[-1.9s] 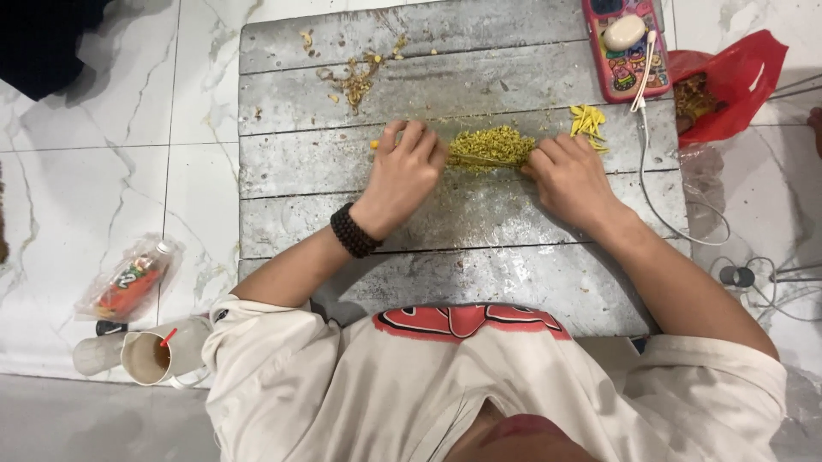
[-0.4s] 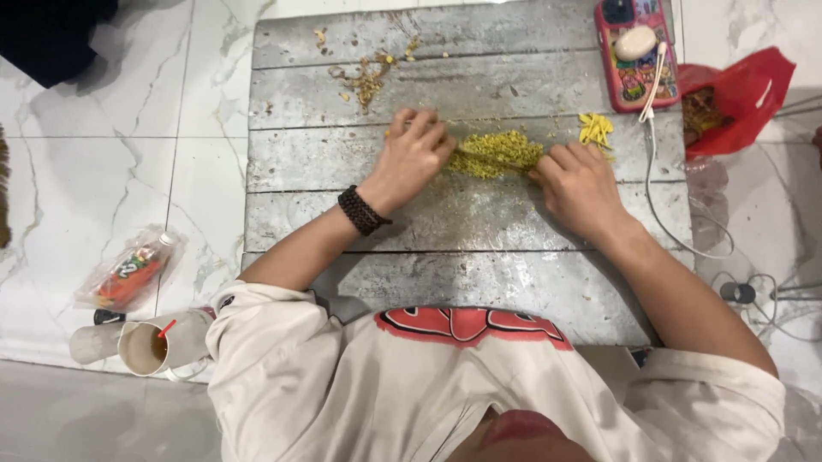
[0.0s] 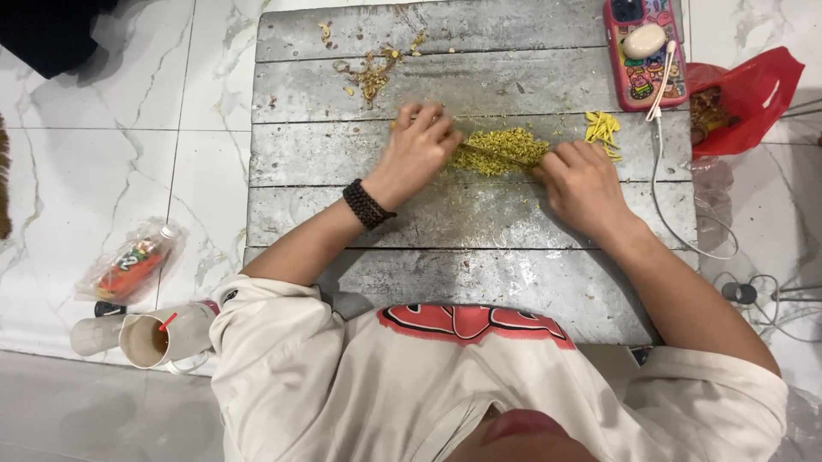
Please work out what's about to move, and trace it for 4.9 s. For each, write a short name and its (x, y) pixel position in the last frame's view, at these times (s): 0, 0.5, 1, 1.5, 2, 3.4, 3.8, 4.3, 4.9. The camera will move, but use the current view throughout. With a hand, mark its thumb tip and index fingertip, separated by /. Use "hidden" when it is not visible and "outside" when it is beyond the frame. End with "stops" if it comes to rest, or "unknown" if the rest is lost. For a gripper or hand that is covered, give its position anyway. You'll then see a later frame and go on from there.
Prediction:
yellow-handled knife: (473, 149) (473, 149) (473, 149) (471, 150) (426, 175) (463, 158) stops
left hand: (451, 136)/(456, 138) (446, 138)/(462, 137) (449, 134)/(461, 140) (450, 141)/(460, 141) (402, 167)/(402, 168) (442, 143)/(440, 150) (450, 160)/(449, 164) (466, 172)/(469, 170) (430, 129)/(425, 133)
right hand: (535, 168)/(551, 173) (539, 174)/(545, 176) (537, 179)/(549, 177) (537, 178)/(548, 177) (486, 202)/(500, 207) (526, 181)/(539, 183) stops

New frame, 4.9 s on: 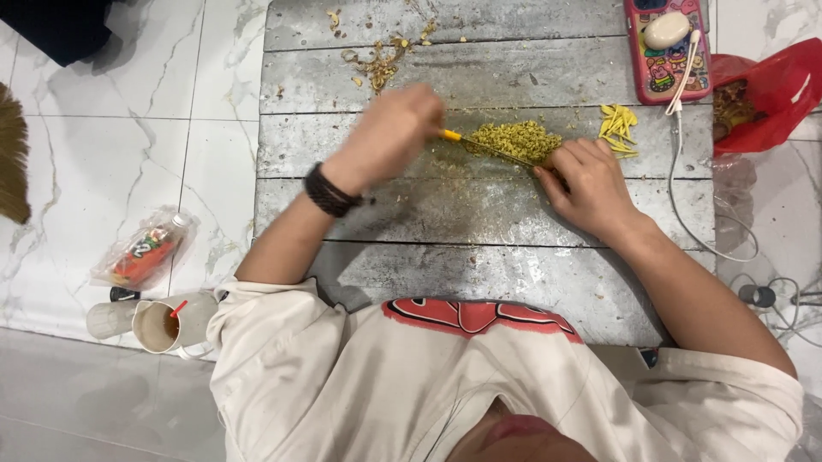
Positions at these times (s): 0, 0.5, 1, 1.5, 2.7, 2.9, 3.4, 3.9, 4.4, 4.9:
left hand: (440, 118)/(434, 123) (429, 104)/(393, 126) (401, 148)/(397, 139) (405, 144)/(407, 140) (457, 123)/(457, 124) (461, 120)/(462, 119) (462, 125)/(463, 124) (453, 134)/(459, 135) (455, 145)/(459, 146) (453, 141)/(459, 142)

